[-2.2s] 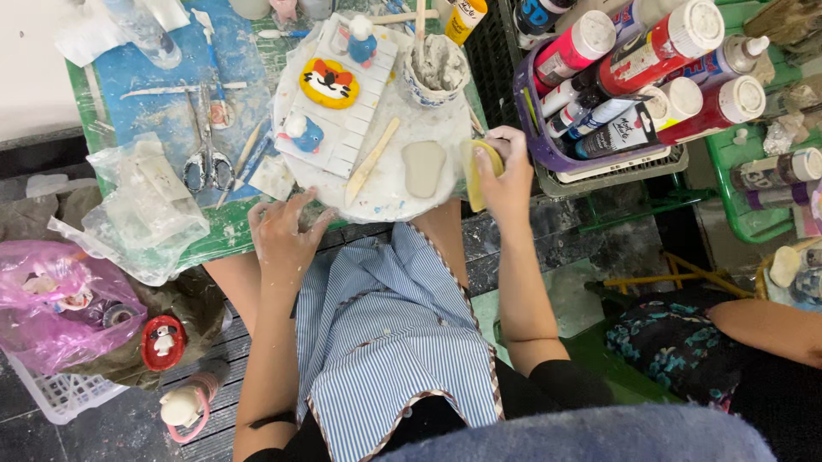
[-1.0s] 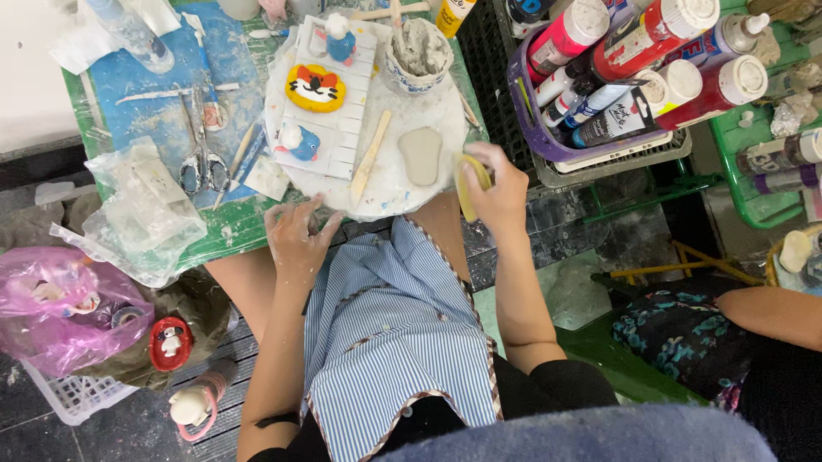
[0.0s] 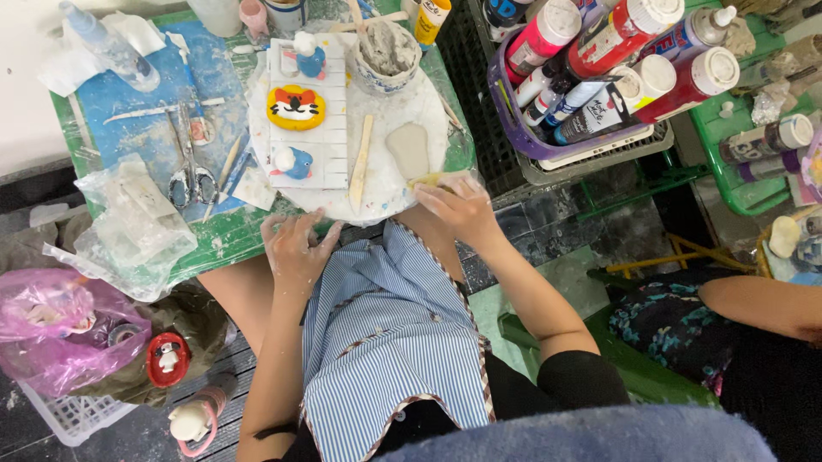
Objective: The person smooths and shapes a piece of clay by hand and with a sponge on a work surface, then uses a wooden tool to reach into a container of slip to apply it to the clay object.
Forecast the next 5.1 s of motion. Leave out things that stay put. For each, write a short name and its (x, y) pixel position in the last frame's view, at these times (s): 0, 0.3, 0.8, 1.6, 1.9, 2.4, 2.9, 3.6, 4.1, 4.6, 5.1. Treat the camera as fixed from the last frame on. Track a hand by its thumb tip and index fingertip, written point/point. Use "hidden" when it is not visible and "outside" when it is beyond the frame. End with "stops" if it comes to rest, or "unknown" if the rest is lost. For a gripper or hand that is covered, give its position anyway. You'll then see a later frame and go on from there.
yellow sponge: (428, 184) (463, 178) (467, 175) (450, 197) (370, 188) (396, 185) (384, 199) (411, 192) (416, 191) (431, 174) (401, 159)
left hand: (337, 227)/(320, 215) (321, 222)/(305, 206) (314, 236)/(305, 220) (305, 226)/(292, 209) (305, 223)/(286, 201) (312, 224)/(299, 209) (324, 231)/(311, 216) (331, 233)/(323, 216) (332, 231)/(325, 216) (313, 230)/(302, 212) (330, 231)/(322, 210)
right hand: (428, 201)/(419, 190) (452, 174)/(458, 165) (476, 162)/(491, 153) (466, 173)/(475, 168) (378, 200)/(375, 191) (389, 190)/(402, 166) (379, 204)/(380, 181) (406, 186)/(415, 163) (414, 188)/(423, 163) (429, 170)/(436, 146) (419, 177)/(405, 156)

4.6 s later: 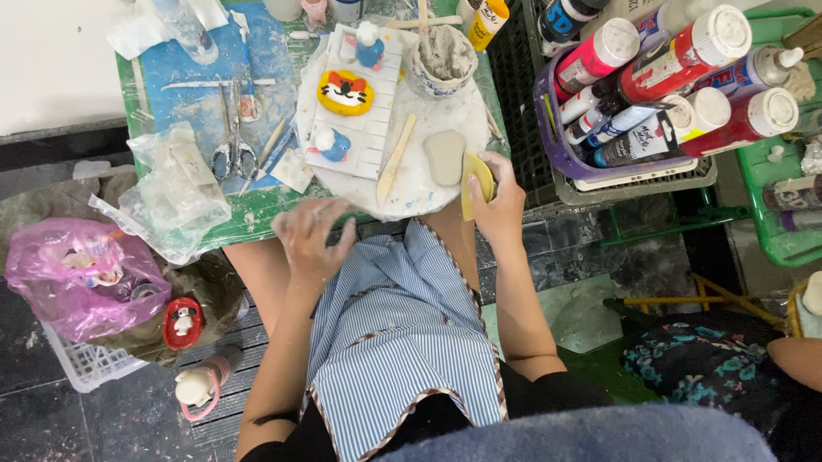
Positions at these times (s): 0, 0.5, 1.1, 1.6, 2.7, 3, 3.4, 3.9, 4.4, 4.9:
yellow sponge: (475, 181) (449, 163) (472, 169) (517, 156) (391, 166) stops
left hand: (352, 222)/(344, 203) (367, 225)/(363, 203) (406, 250)/(408, 218) (377, 230)/(375, 208) (330, 236)/(320, 231) (324, 257)/(312, 237) (321, 269)/(300, 245) (302, 260)/(282, 244) (244, 282)/(222, 273) (301, 259)/(274, 239)
right hand: (473, 177)/(484, 154) (463, 183)/(453, 160) (477, 179)/(471, 161) (512, 157)/(520, 142) (420, 250)/(428, 248) (422, 229)/(428, 211) (432, 234)/(443, 230) (441, 236)/(443, 228) (491, 222)/(496, 215) (433, 242)/(436, 222)

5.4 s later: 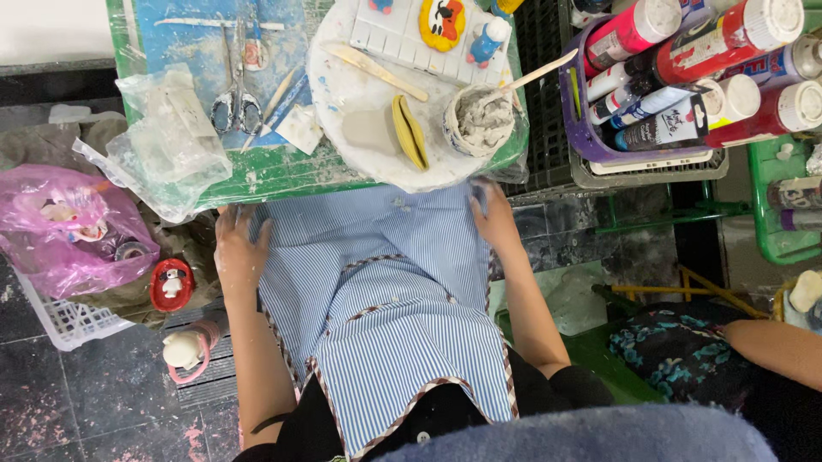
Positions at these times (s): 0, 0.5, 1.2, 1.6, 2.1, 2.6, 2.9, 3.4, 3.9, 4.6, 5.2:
yellow sponge: (410, 131) (410, 131) (439, 141) (458, 152) (471, 180) (460, 162) (434, 183) (498, 151) (502, 187) (459, 147) (519, 129)
round white pottery turntable: (406, 92) (406, 92) (410, 85) (412, 83) (416, 80) (410, 82) (415, 86) (420, 84) stops
left hand: (270, 223)/(251, 203) (255, 205)/(242, 210) (391, 219)/(391, 187) (373, 198)/(366, 167) (391, 220)/(387, 184) (387, 213)/(378, 176) (389, 219)/(379, 175) (395, 220)/(396, 191) (403, 219)/(402, 200) (416, 229)/(410, 217) (397, 216)/(391, 209)
right hand: (470, 199)/(474, 179) (455, 196)/(454, 182) (431, 150)/(449, 117) (456, 157)/(462, 132) (475, 176)/(479, 152) (452, 168)/(465, 147) (427, 190)/(436, 165) (491, 157)/(506, 136) (497, 185)/(497, 170) (463, 168)/(458, 154) (514, 130)/(522, 115)

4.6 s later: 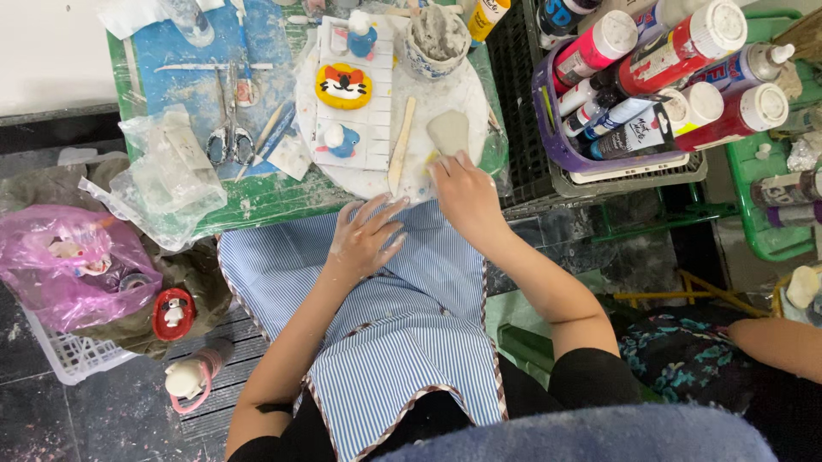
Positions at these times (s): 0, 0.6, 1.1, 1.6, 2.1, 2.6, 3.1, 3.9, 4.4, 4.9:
yellow sponge: (434, 160) (489, 139) (469, 193) (458, 179) (464, 180) (472, 143) (436, 192) (478, 184) (430, 190) (449, 178)
round white pottery turntable: (392, 109) (395, 105) (390, 106) (389, 104) (387, 100) (387, 100) (387, 100) (388, 95) (391, 95) (398, 91)
left hand: (401, 241)/(396, 230) (382, 230)/(376, 223) (371, 225)/(365, 218) (383, 226)/(375, 220) (385, 220)/(373, 215) (384, 218)/(373, 214) (386, 218)/(375, 214) (383, 219)/(372, 213) (403, 226)/(396, 220) (389, 222)/(380, 216)
right hand: (440, 180)/(434, 167) (485, 141)/(491, 126) (459, 193)/(461, 178) (455, 184)/(458, 169) (454, 179)/(461, 164) (469, 153)/(472, 132) (436, 203)/(432, 185) (475, 180)/(473, 167) (427, 201)/(431, 186) (452, 187)/(449, 175)

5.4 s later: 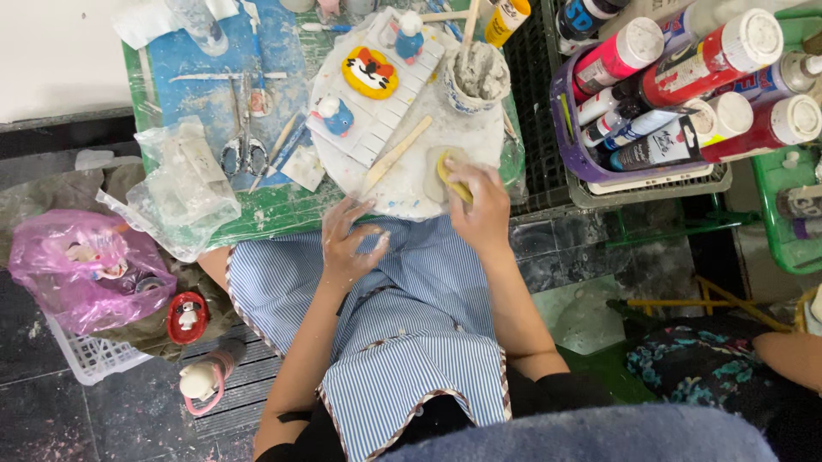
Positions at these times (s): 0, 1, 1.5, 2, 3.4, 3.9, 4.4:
yellow sponge: (452, 177) (491, 187) (460, 218) (482, 198) (461, 182) (487, 192) (472, 198)
left hand: (384, 236)/(375, 234) (394, 238)/(384, 236) (399, 242)/(385, 240) (405, 245)/(389, 240) (411, 246)/(396, 241) (405, 246)/(390, 241) (391, 237)/(372, 241)
right hand: (451, 188)/(456, 178) (483, 185)/(491, 173) (457, 224)/(467, 222) (475, 195)/(490, 193) (464, 204)/(460, 201) (499, 203)/(499, 206) (464, 212)/(473, 218)

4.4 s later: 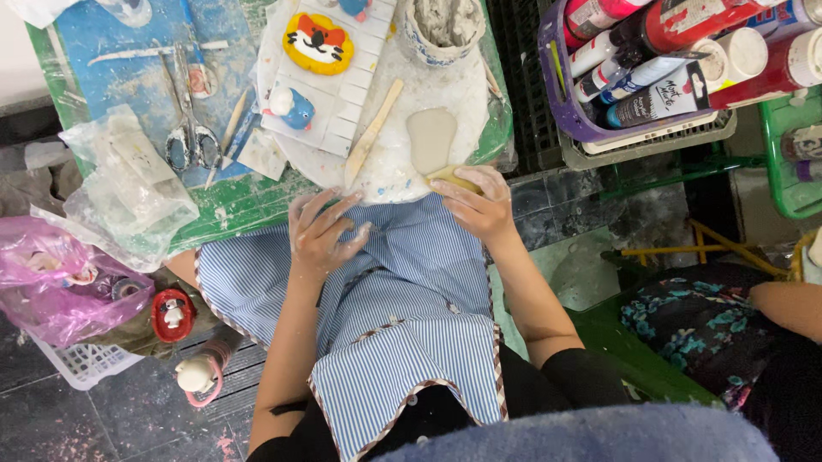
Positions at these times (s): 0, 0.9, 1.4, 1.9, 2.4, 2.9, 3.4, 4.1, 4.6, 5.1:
yellow sponge: (451, 178) (456, 192) (491, 173) (423, 180) (482, 177) (466, 130) (468, 150) (497, 173) (464, 181) (382, 213)
left hand: (366, 227)/(346, 233) (383, 249)/(360, 241) (387, 247)/(366, 240) (386, 244)/(365, 238) (383, 244)/(362, 239) (372, 241)/(353, 240) (365, 236)/(342, 238) (366, 236)/(343, 242) (367, 239)/(347, 240) (373, 239)/(370, 222)
right hand: (443, 194)/(453, 200) (452, 185)/(466, 172) (480, 174)/(508, 159) (427, 193)/(422, 165) (480, 178)/(483, 161) (459, 133)/(467, 113) (465, 150)/(463, 139) (493, 167)/(497, 159) (465, 173)/(474, 155) (394, 199)/(389, 191)

